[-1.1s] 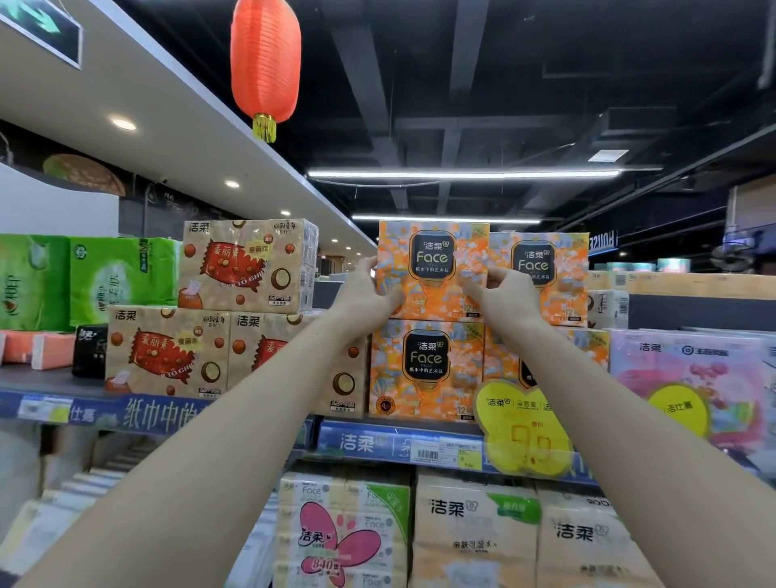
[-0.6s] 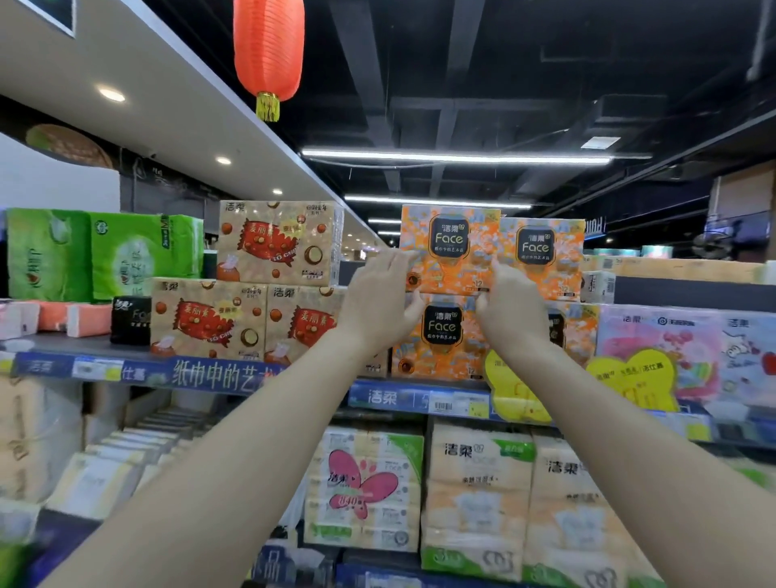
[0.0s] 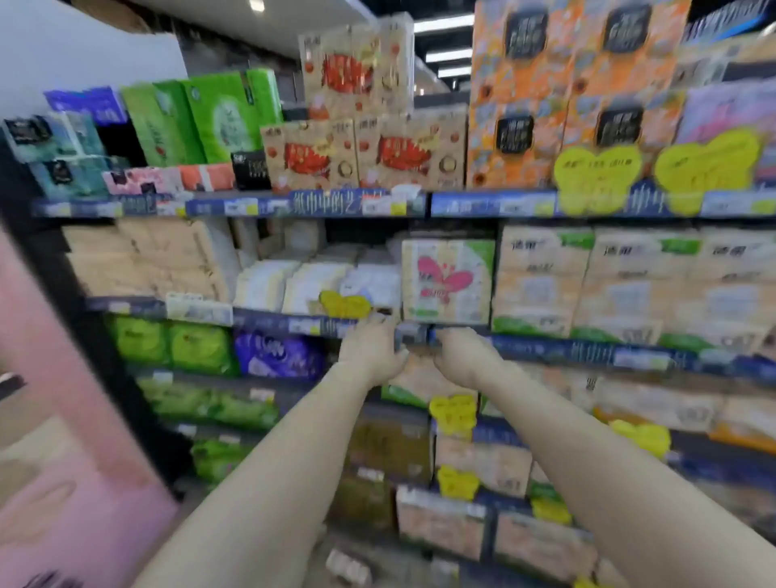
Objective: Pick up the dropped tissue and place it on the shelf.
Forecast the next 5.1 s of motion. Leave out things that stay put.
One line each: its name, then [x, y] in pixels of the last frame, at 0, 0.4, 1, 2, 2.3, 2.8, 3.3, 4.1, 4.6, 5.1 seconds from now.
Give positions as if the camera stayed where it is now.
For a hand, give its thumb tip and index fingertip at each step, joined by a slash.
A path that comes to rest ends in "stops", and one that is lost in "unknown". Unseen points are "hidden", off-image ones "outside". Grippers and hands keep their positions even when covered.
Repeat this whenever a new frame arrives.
orange Face tissue pack: [348, 567] [348, 567] [348, 567] [346, 573] [352, 564] [392, 484] [493, 432] [618, 223] [622, 122] [655, 20]
left hand: [405, 348]/[396, 327] [333, 463]/[329, 438] [297, 537]/[299, 522] [330, 581]/[332, 560] [340, 560]/[340, 549] [376, 474]/[372, 470] [474, 407]/[466, 404] [575, 213]/[566, 206] [581, 116]/[566, 117] [613, 18]/[591, 29]
right hand: [440, 356]/[440, 347] [373, 477]/[381, 463] [343, 557]/[350, 553] outside/[363, 575] [360, 577]/[368, 567] [404, 504]/[413, 493] [508, 446]/[515, 441] [663, 220]/[661, 221] [665, 109]/[662, 116] [701, 6]/[694, 15]

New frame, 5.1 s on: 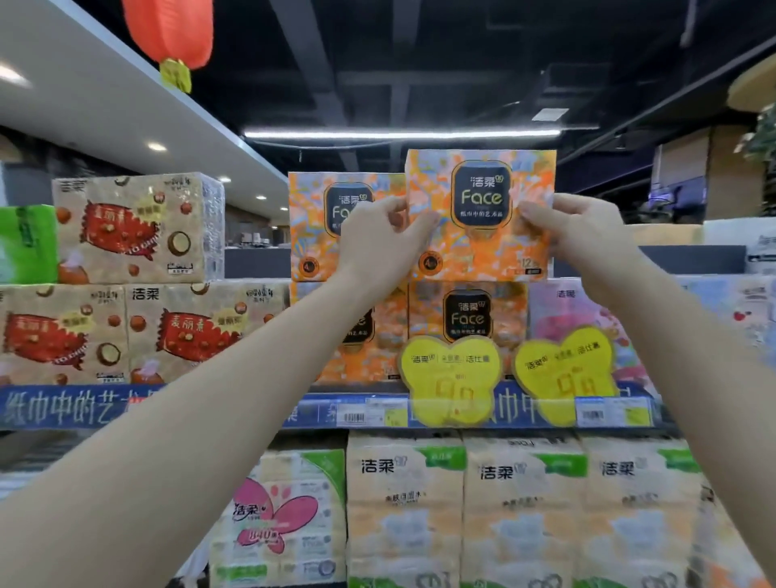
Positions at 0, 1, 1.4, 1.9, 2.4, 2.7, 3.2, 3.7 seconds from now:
orange Face tissue pack: [480, 215] [474, 226] [472, 226] stops
left hand: [434, 208]/[416, 215] [433, 230]/[416, 230] [432, 233]/[410, 216] [337, 229]/[261, 216] [347, 258]/[309, 244] [357, 275]/[304, 245] [357, 273]/[307, 243] [354, 271]/[285, 233]
right hand: [521, 209]/[516, 215] [504, 213]/[499, 220] [498, 221]/[503, 218] [485, 239]/[493, 219] [476, 244]/[501, 214] [476, 244]/[501, 215] [478, 268]/[498, 237] [476, 263]/[508, 241]

